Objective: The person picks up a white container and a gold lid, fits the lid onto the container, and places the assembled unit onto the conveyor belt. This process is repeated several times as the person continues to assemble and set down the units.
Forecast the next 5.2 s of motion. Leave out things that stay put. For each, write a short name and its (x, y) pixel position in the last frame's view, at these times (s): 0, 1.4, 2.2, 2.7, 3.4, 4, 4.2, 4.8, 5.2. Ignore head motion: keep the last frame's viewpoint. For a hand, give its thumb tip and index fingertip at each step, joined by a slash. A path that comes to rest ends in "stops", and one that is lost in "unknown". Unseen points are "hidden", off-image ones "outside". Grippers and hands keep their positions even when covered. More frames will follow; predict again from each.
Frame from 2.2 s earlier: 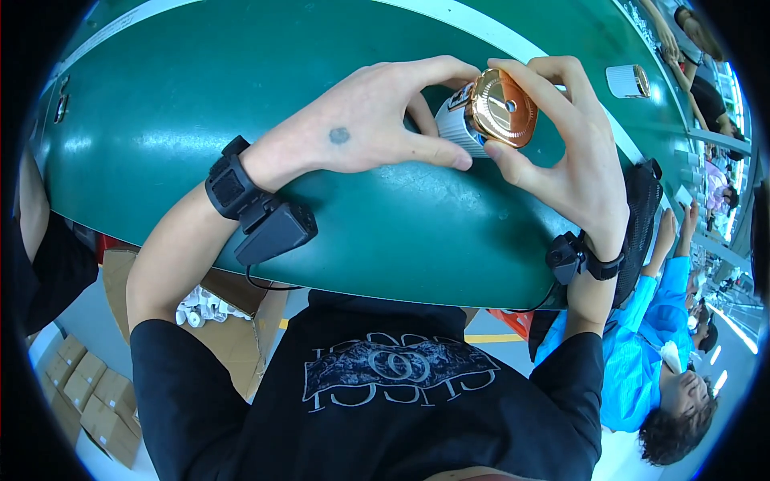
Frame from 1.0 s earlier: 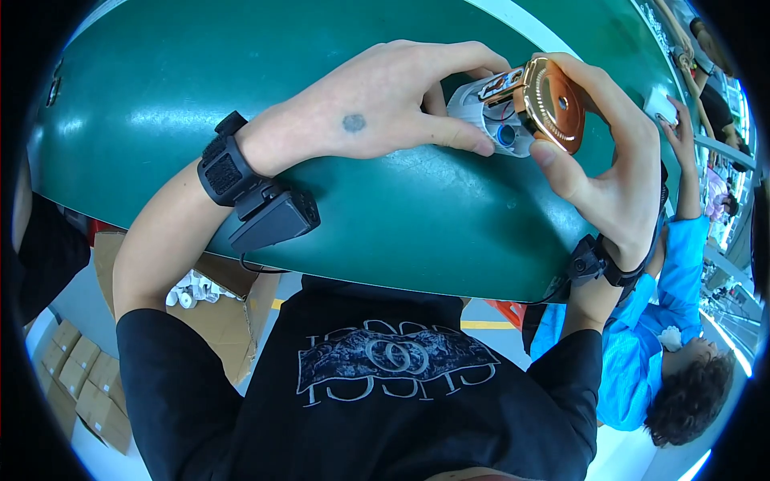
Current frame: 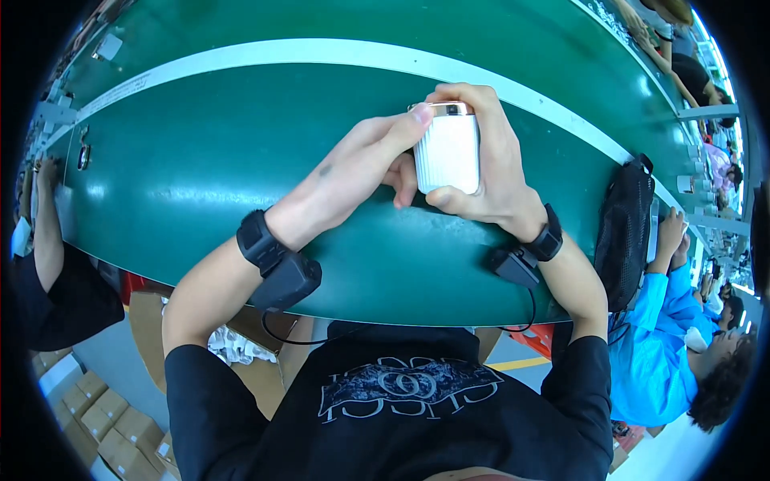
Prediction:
white ribbed container: (446, 154) (451, 122) outside (467, 35) stops
gold lid: (443, 109) hidden outside outside stops
white ribbed container: (108, 47) (108, 47) (108, 47) (108, 47) (139, 17) (356, 74) (426, 165) (451, 161) (460, 180)
gold lid: hidden hidden (104, 31) (104, 31) (123, 22) (321, 25) (442, 122) (498, 141) (482, 140)
left hand: (436, 123)/(446, 132) (442, 108)/(425, 124) (388, 5)/outside (180, 5)/(162, 3) (144, 29)/(137, 25) (305, 102)/(303, 88) (374, 179)/(382, 160) (423, 188)/(418, 162) (446, 171)/(422, 143)
right hand: (420, 192)/(441, 85) (476, 88)/(430, 90) (450, 111)/(459, 73) (457, 126)/(457, 93) (455, 132)/(457, 98) (468, 95)/(448, 72) (471, 125)/(429, 73) (487, 157)/(466, 114) (481, 152)/(472, 117)

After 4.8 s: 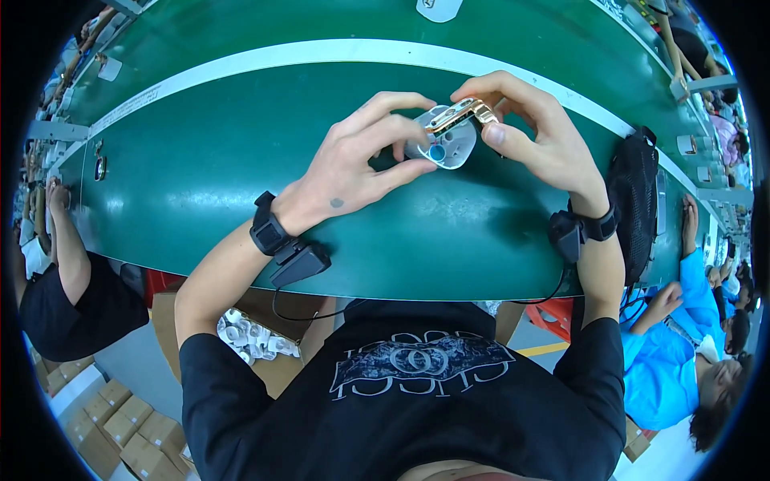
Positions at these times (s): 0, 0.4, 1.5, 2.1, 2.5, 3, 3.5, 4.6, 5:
white ribbed container: (444, 139) (457, 156) (453, 161) (456, 159) (460, 158) (469, 158) (469, 160) (470, 125) (450, 111)
gold lid: (474, 112) (464, 113) (483, 143) (486, 145) (488, 142) (500, 138) (500, 138) (454, 85) (434, 75)
left hand: (426, 170)/(418, 146) (447, 153)/(423, 129) (466, 188)/(467, 124) (471, 186)/(465, 128) (472, 187)/(468, 122) (477, 190)/(469, 126) (477, 188)/(469, 127) (466, 153)/(454, 127) (453, 129)/(428, 96)
right hand: (479, 135)/(458, 98) (474, 131)/(465, 101) (479, 162)/(466, 111) (475, 155)/(469, 109) (475, 156)/(466, 107) (485, 166)/(472, 105) (486, 162)/(470, 104) (462, 145)/(453, 73) (483, 51)/(438, 72)

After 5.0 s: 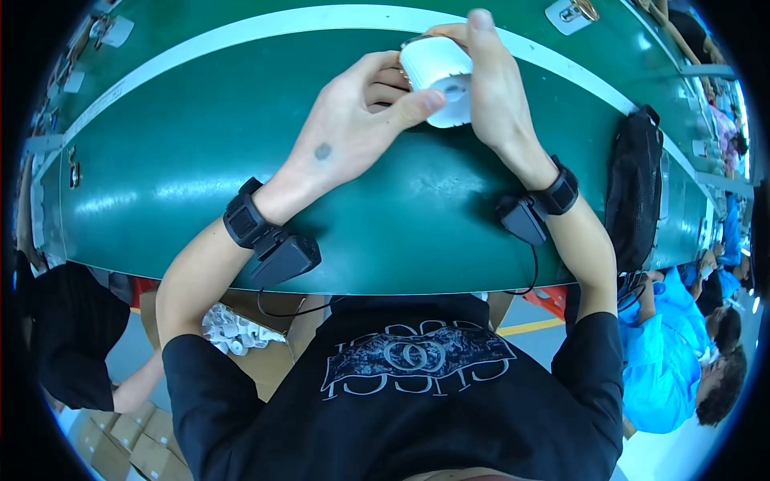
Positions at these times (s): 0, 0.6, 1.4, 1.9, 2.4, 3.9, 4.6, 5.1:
white ribbed container: (439, 82) (436, 66) outside outside stops
gold lid: (421, 41) outside outside outside stops
white ribbed container: (117, 31) (117, 31) (117, 31) (117, 31) (145, 15) (463, 100) (443, 97) (460, 95)
gold lid: hidden hidden hidden hidden (121, 4) (503, 32) (519, 81) (484, 51)
left hand: (444, 103)/(414, 66) (428, 57)/(404, 59) outside outside (151, 17)/(139, 26) (447, 109)/(440, 90) (439, 88)/(445, 84) (476, 130)/(464, 81)
right hand: (481, 13)/(425, 39) (458, 0)/(417, 43) (439, 41)/(434, 26) (445, 48)/(437, 47) (437, 49)/(434, 50) (453, 33)/(414, 21) (451, 110)/(446, 75) (496, 97)/(471, 37)

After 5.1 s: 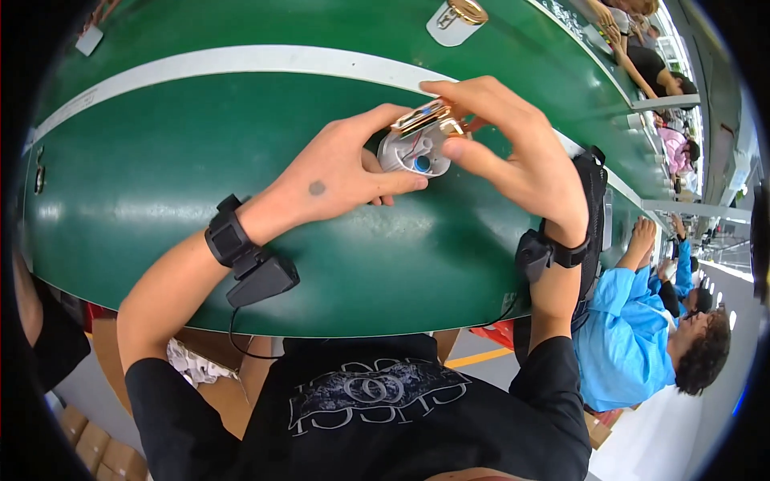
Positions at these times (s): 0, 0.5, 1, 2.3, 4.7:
white ribbed container: (413, 150) (409, 158) (407, 161) (405, 124) (337, 24)
gold lid: (440, 118) (448, 139) (443, 145) (418, 92) outside
left hand: (425, 183)/(418, 132) (422, 190)/(420, 133) (427, 196)/(416, 146) (411, 171)/(404, 93) (276, 43)/outside
right hand: (447, 154)/(430, 94) (444, 167)/(426, 101) (437, 176)/(415, 111) (422, 105)/(409, 89) (376, 143)/(373, 124)

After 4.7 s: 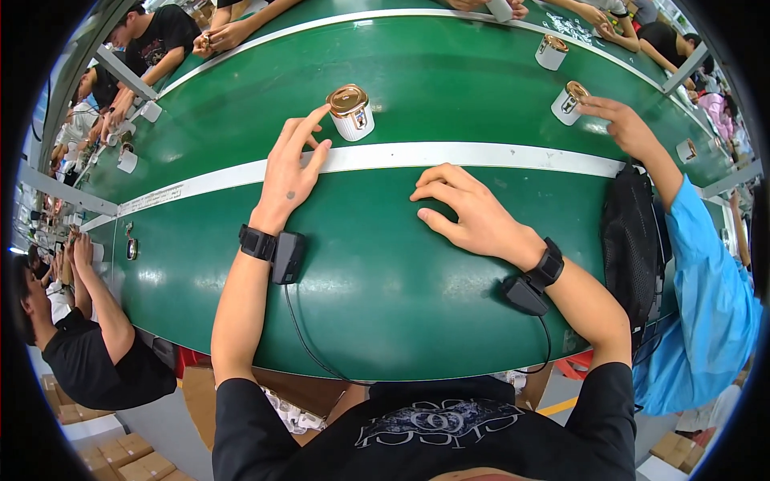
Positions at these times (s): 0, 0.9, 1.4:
left hand: (327, 145)/(328, 106) (287, 132)/(265, 151) (235, 155)/(235, 162)
right hand: (426, 216)/(420, 201) (426, 198)/(439, 195) (448, 152)/(472, 170)

